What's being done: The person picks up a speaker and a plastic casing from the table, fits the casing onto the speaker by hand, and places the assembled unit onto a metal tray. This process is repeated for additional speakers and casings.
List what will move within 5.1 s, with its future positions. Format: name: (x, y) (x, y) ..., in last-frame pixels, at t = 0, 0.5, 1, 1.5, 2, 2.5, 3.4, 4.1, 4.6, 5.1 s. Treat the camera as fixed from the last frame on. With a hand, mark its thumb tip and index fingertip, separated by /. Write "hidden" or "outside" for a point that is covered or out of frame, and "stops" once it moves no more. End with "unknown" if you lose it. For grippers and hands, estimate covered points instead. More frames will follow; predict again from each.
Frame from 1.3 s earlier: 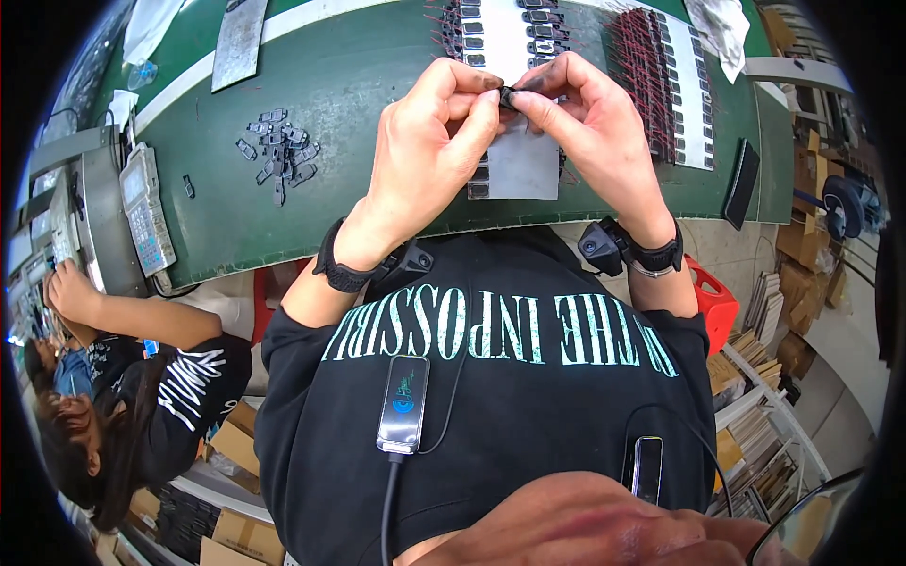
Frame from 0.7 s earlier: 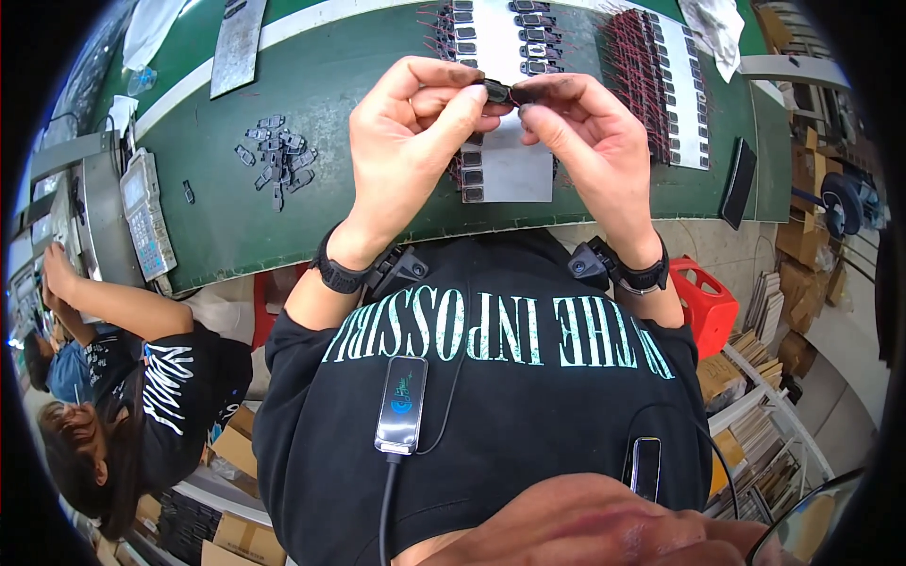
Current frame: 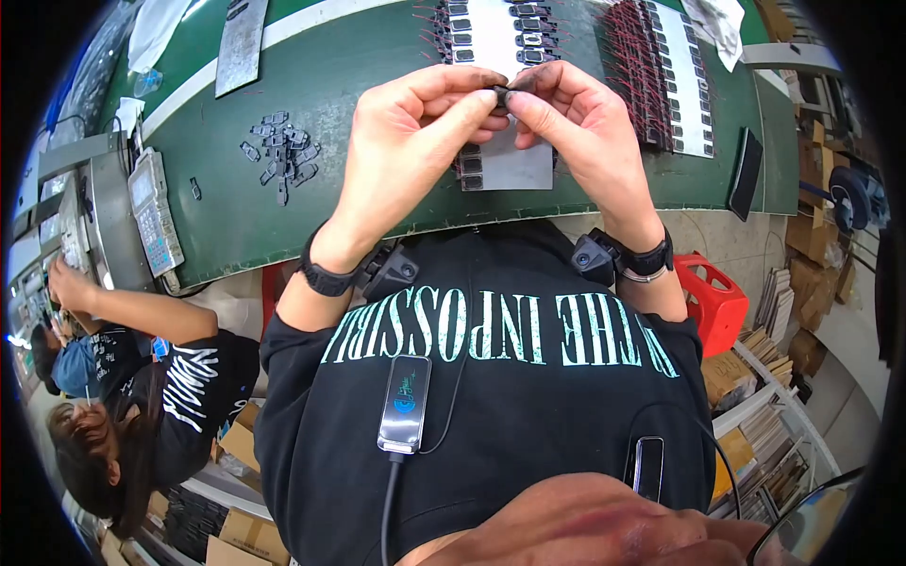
small black speaker with casing: (501, 96) (514, 105) (507, 93) (508, 99) (534, 117) (543, 97) (543, 84) (543, 84) hidden hidden
black plastic casing: hidden hidden hidden hidden hidden hidden hidden (357, 85) (446, 48) (453, 70)
small black wired speaker: hidden hidden hidden hidden hidden hidden outside (466, 17) (456, 40) (457, 69)
left hand: (479, 91)/(495, 76) (496, 107)/(506, 96) (478, 82)/(497, 72) (489, 95)/(498, 87) (462, 85)/(466, 67) (399, 92)/(406, 74) (288, 137)/(292, 121) (336, 82)/(340, 72) (426, 48)/(435, 45) (433, 67)/(447, 63)
right hand: (520, 99)/(506, 89) (523, 114)/(520, 98) (546, 102)/(528, 83) (541, 103)/(526, 82) (554, 121)/(553, 108) (569, 110)/(567, 89) outside outside (475, 52)/(468, 34) (482, 72)/(473, 57)

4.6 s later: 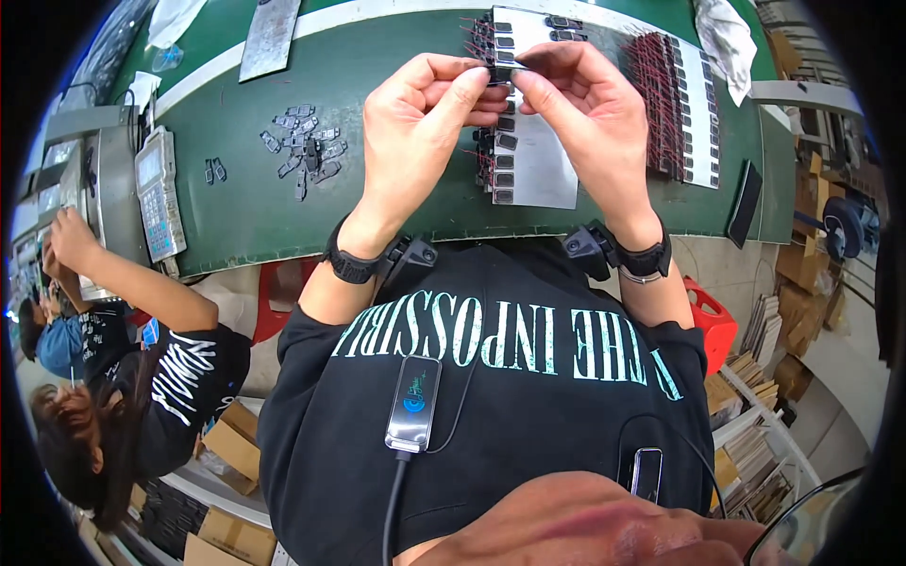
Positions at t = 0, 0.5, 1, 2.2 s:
black plastic casing: (495, 75) (497, 96) (500, 102) (502, 109)
small black wired speaker: (507, 69) (501, 96) (503, 102) (505, 109)
left hand: (478, 72)/(483, 69) (481, 91)/(491, 87) (487, 100)/(494, 93) (489, 107)/(498, 99)
right hand: (524, 85)/(519, 66) (525, 104)/(517, 87) (522, 102)/(519, 91) (522, 113)/(522, 105)

